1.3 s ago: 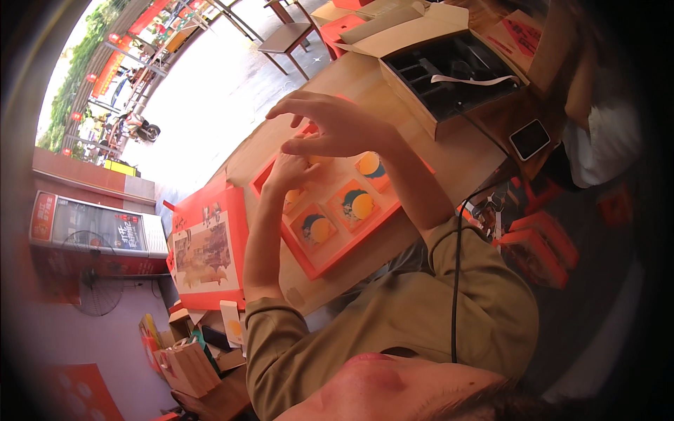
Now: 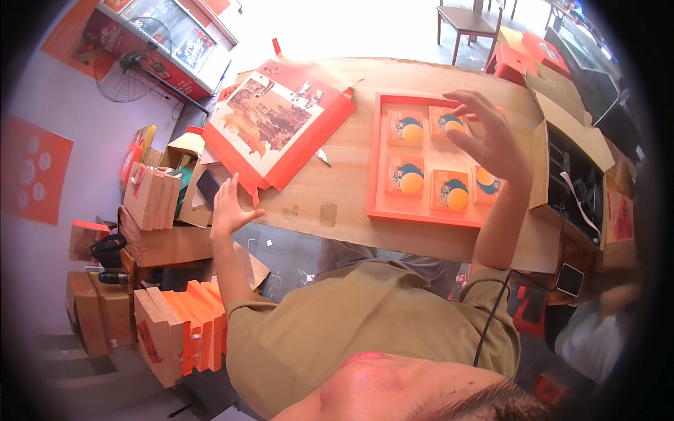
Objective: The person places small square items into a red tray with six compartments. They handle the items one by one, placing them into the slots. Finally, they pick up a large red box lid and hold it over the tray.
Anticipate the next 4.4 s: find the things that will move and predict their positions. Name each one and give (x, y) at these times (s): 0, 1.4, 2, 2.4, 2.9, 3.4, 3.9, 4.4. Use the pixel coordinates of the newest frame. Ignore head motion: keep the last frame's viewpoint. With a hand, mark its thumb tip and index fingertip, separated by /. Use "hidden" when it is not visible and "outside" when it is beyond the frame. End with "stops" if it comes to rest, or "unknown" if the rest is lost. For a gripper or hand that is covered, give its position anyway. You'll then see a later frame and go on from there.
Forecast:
small square box with yellow moon print: hidden (293, 309) (284, 307) (233, 281) (409, 345) (512, 104) (491, 80) (497, 104)
left hand: (261, 209)/(235, 175) (308, 307)/(303, 300) (296, 307)/(295, 303) (255, 263)/(261, 256) (343, 169)/(345, 182) (413, 130)/(374, 71) (446, 121)/(450, 92) (416, 100)/(419, 75)
right hand: (452, 130)/(448, 95) (344, 232)/(329, 210) (323, 237)/(306, 211) (301, 245)/(291, 217) (462, 265)/(382, 130) (421, 157)/(465, 64) (418, 117)/(486, 71) (431, 126)/(449, 81)

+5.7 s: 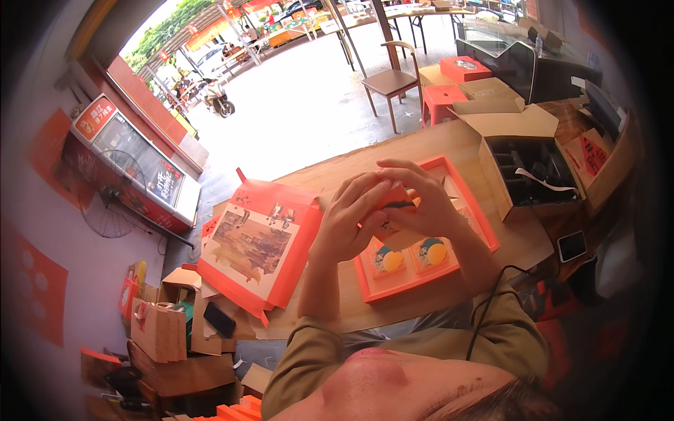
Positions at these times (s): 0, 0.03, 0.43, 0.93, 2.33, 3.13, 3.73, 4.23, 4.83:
small square box with yellow moon print: (390, 207) (389, 207) (406, 202) (376, 179) (397, 203) (387, 192) (389, 196) (450, 226) (436, 176)
left hand: (382, 209)/(390, 179) (381, 209)/(390, 178) (398, 222)/(402, 194) (376, 192)/(339, 149) (382, 201)/(390, 179) (390, 216)/(373, 160) (389, 204)/(371, 155) (429, 212)/(428, 195) (437, 193)/(444, 153)
right hand: (385, 209)/(382, 172) (386, 207)/(383, 172) (408, 167)/(394, 168) (387, 194)/(387, 154) (385, 201)/(389, 166) (399, 180)/(394, 155) (479, 243)/(492, 222) (440, 258)/(475, 213) (445, 266)/(462, 247)

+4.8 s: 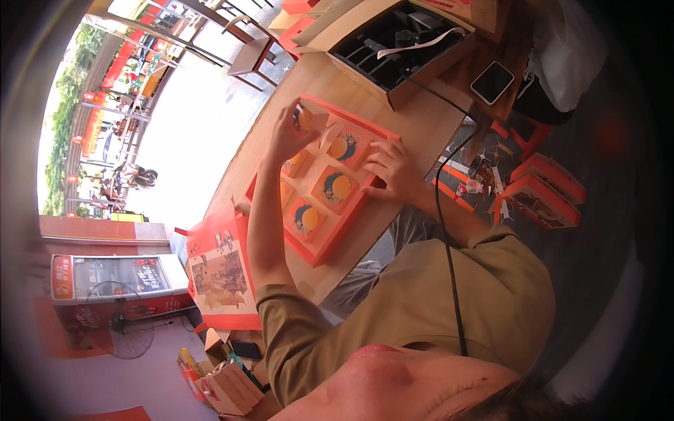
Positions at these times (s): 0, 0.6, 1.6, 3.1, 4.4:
small square box with yellow moon print: (306, 120) (318, 125) (320, 124) (275, 102) (275, 102)
red six-compartment tray: (320, 178) (320, 178) (320, 178) (285, 140) (277, 124)
large red printed box lid with white inside: (223, 274) (223, 274) (223, 274) (226, 274) (186, 280)
left hand: (317, 133)/(298, 97) (322, 139)/(312, 108) (323, 140)/(314, 107) (261, 290)/(236, 289) (208, 317)/(196, 318)
right hand: (363, 191)/(367, 163) (363, 196)/(370, 170) (365, 194)/(369, 171) (342, 143)/(332, 128) (331, 140)/(314, 119)

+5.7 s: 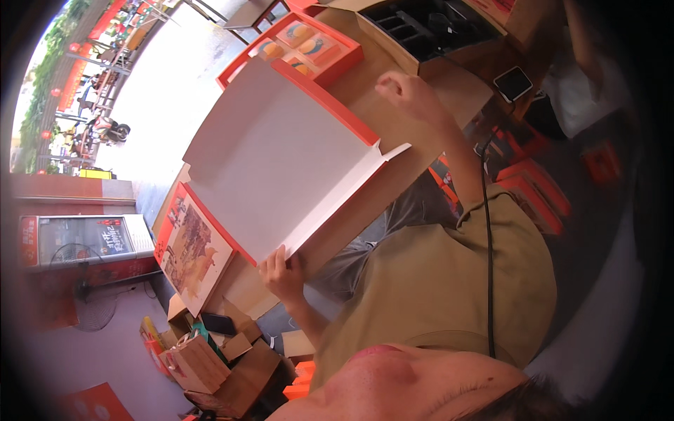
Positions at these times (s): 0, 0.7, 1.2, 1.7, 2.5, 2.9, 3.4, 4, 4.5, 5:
large red printed box lid with white inside: (282, 163) (288, 159) (287, 152) (285, 155) (286, 154) (293, 156) (295, 159) (300, 156) stops
left hand: (291, 253)/(282, 246) (284, 258)/(271, 245) (289, 243)/(287, 238) (296, 240)/(296, 242) (292, 236)/(288, 239) (304, 242)/(296, 241) (298, 240)/(295, 239) (311, 234)/(303, 234) (319, 230)/(313, 232) (319, 233)/(317, 230)
right hand: (382, 88)/(381, 83) (391, 170)/(379, 161) (383, 162)/(383, 150) (380, 157)/(375, 148) (370, 155)/(371, 152) (374, 177)/(378, 164) (374, 175)/(386, 167) (375, 191)/(388, 182) (379, 180)/(389, 167) (384, 176)/(384, 169)

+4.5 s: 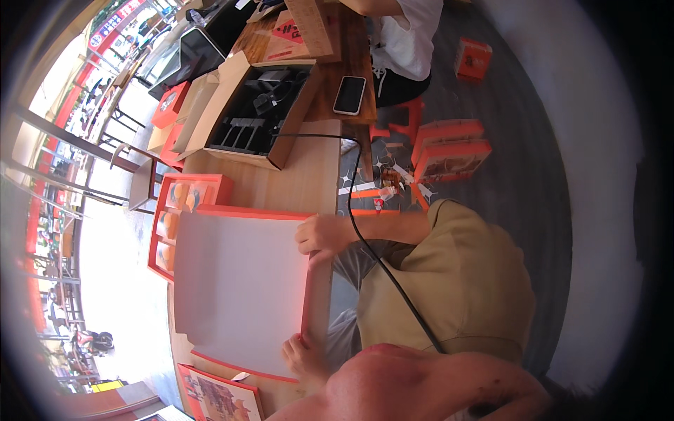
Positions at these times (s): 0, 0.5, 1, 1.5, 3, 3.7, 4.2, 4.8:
left hand: (303, 333)/(300, 337) (304, 335)/(301, 334) (309, 324)/(303, 314) (322, 320)/(316, 313) (203, 384)/(199, 365) (237, 364)/(223, 357) (231, 365)/(228, 351) (245, 359)/(230, 350)
right hand: (313, 265)/(312, 250) (315, 259)/(311, 254) (289, 250)/(285, 249) (320, 296)/(318, 300) (334, 275)/(333, 275) (322, 267)/(327, 268) (313, 252)/(316, 256) (313, 255)/(316, 257)

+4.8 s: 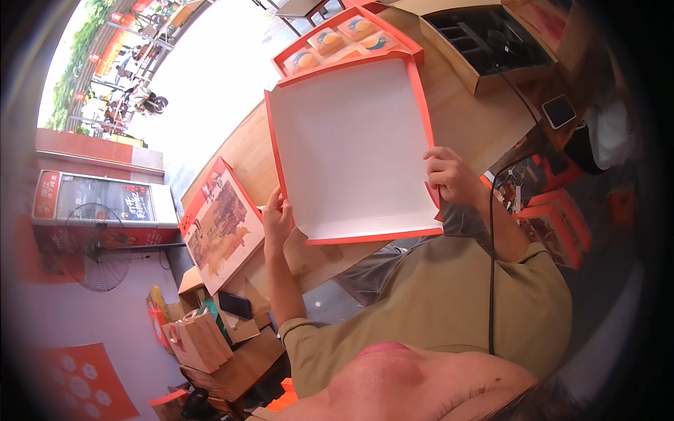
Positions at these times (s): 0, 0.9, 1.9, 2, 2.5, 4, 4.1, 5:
large red printed box lid with white inside: (355, 151) (359, 145) (355, 154) (356, 154) (360, 168) (372, 175) (371, 174) (362, 171)
left hand: (289, 200)/(283, 181) (298, 167)/(282, 141) (300, 185)/(289, 163) (298, 197)/(291, 179) (297, 244)/(295, 232) (313, 251)/(303, 239) (314, 251)/(303, 238) (316, 255)/(307, 243)
right hand: (438, 180)/(439, 184) (437, 179)/(440, 186) (438, 179)/(442, 185) (439, 179)/(443, 185) (437, 225)/(436, 215) (439, 255)/(440, 239) (442, 247)/(443, 236) (448, 219)/(445, 218)

